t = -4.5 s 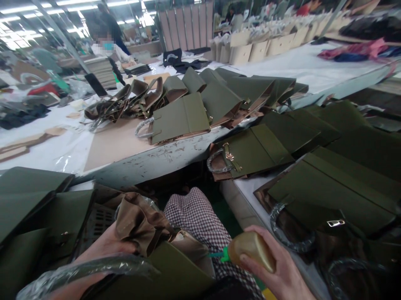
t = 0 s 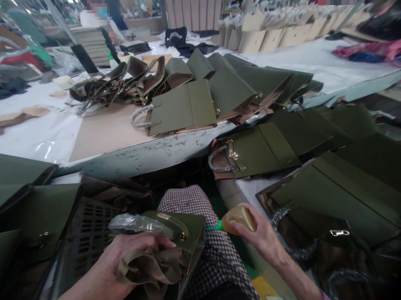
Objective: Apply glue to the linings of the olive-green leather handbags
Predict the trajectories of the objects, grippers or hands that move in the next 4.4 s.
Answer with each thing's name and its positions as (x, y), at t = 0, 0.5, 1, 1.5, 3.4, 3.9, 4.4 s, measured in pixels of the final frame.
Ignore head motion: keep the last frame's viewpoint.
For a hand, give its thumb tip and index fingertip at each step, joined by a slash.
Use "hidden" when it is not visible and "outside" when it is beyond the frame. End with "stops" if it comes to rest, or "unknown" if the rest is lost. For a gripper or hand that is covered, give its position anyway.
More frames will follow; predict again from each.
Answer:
glue squeeze bottle with green nozzle: (238, 220) (234, 229) (240, 237) (239, 237) (245, 286) (245, 255) (242, 248)
olive-green leather handbag with brown lining: (167, 252) (166, 257) (162, 263) (159, 267) (160, 280) (161, 273) (161, 267)
left hand: (163, 258)/(165, 259) (163, 263)/(166, 270) (154, 296)/(154, 292) (154, 277)/(169, 278) outside/(176, 284) unknown
right hand: (232, 219)/(235, 209) (228, 228)/(231, 215) (235, 235)/(237, 221) (233, 234)/(235, 223) (240, 273)/(230, 272) (237, 245)/(234, 243) (236, 244)/(239, 231)

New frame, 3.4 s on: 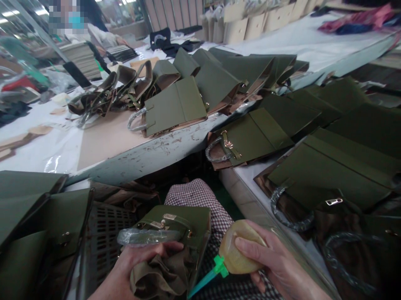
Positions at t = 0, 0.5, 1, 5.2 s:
glue squeeze bottle with green nozzle: (241, 247) (243, 227) (242, 223) (245, 246)
olive-green leather handbag with brown lining: (169, 252) (170, 247) (170, 244) (122, 280)
right hand: (235, 237)/(230, 240) (234, 219)/(234, 220) (235, 220)/(239, 210) (239, 213)/(212, 225)

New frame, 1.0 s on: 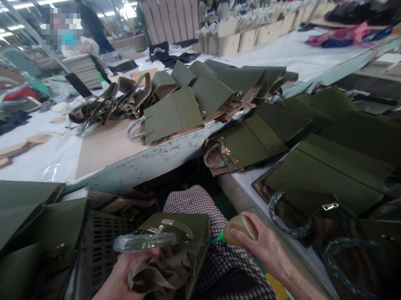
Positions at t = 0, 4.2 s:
glue squeeze bottle with green nozzle: (240, 231) (239, 255)
olive-green leather handbag with brown lining: (167, 254) (119, 293)
left hand: (165, 261)/(163, 277) (120, 299)/(119, 286)
right hand: (233, 227)/(237, 217) (233, 222)/(207, 234)

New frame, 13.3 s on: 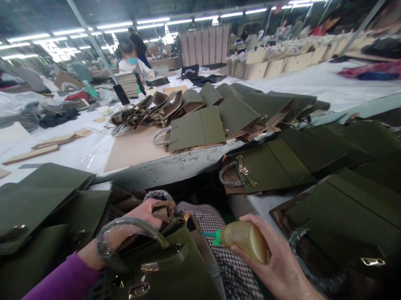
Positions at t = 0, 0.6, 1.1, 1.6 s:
glue squeeze bottle with green nozzle: (243, 241) (247, 254) (247, 257) (247, 260)
right hand: (233, 241)/(239, 221) (238, 254)/(240, 236) (239, 258)/(239, 239) (239, 264)/(238, 242)

